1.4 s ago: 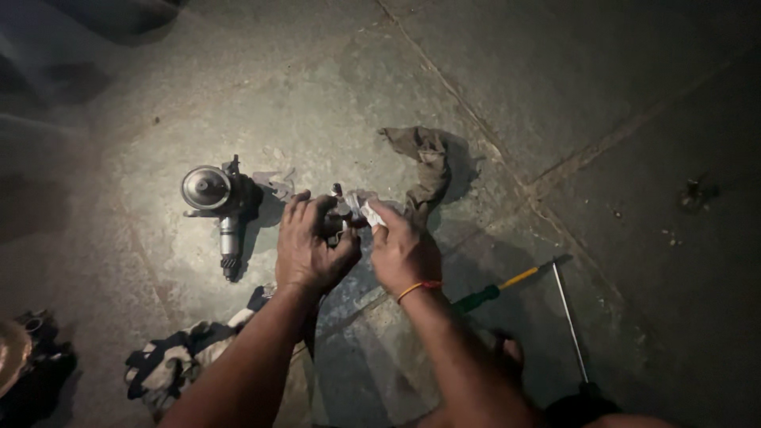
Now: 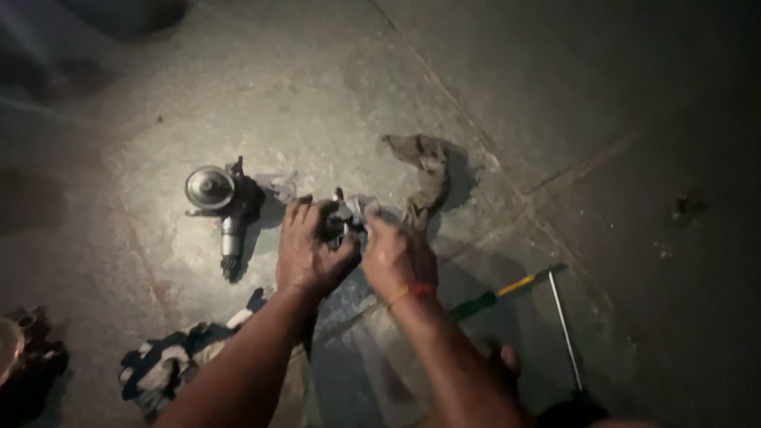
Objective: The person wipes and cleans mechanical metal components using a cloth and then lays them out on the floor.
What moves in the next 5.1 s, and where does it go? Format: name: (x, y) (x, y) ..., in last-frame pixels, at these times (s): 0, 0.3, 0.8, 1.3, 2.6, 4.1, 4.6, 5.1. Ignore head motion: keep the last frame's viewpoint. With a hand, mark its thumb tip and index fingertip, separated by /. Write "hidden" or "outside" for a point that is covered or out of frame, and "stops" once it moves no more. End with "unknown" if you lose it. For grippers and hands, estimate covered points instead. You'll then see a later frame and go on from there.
small folded grey abrasive cloth: (359, 210) (356, 213) (356, 213) (358, 211) (356, 210) (353, 208) (378, 230) (380, 233)
left hand: (349, 235)/(331, 202) (350, 238)/(332, 205) (351, 236)/(332, 204) (352, 237)/(333, 208) (347, 233)/(329, 203) (348, 237)/(329, 200) (349, 235)/(328, 199) (347, 197)/(326, 205)
right hand: (368, 225)/(365, 216) (369, 223)/(363, 211) (368, 223)/(362, 211) (368, 218)/(365, 206) (367, 233)/(365, 214) (365, 220)/(360, 200) (380, 245)/(382, 221) (383, 249)/(393, 228)

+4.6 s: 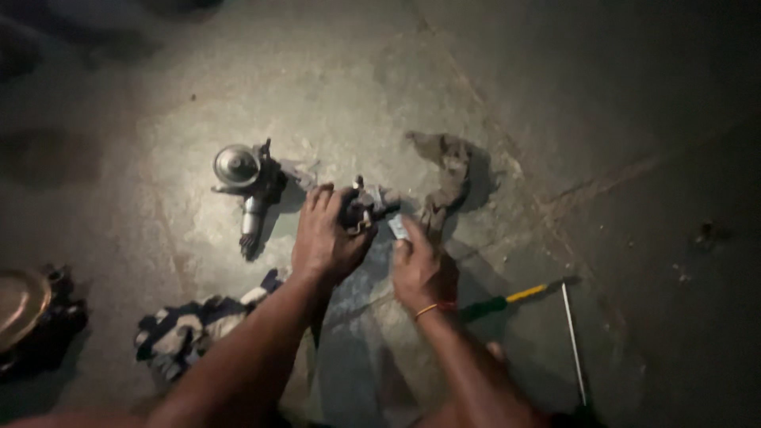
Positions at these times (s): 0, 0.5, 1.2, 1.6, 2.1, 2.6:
grey metal housing with pipe stub: (365, 207) (366, 201) (353, 205) (350, 200) (355, 197) (368, 197)
left hand: (369, 228)/(352, 190) (371, 190)/(348, 195) (338, 192)/(332, 181) (363, 226)/(340, 181) (355, 228)/(350, 195) (360, 223)/(360, 189)

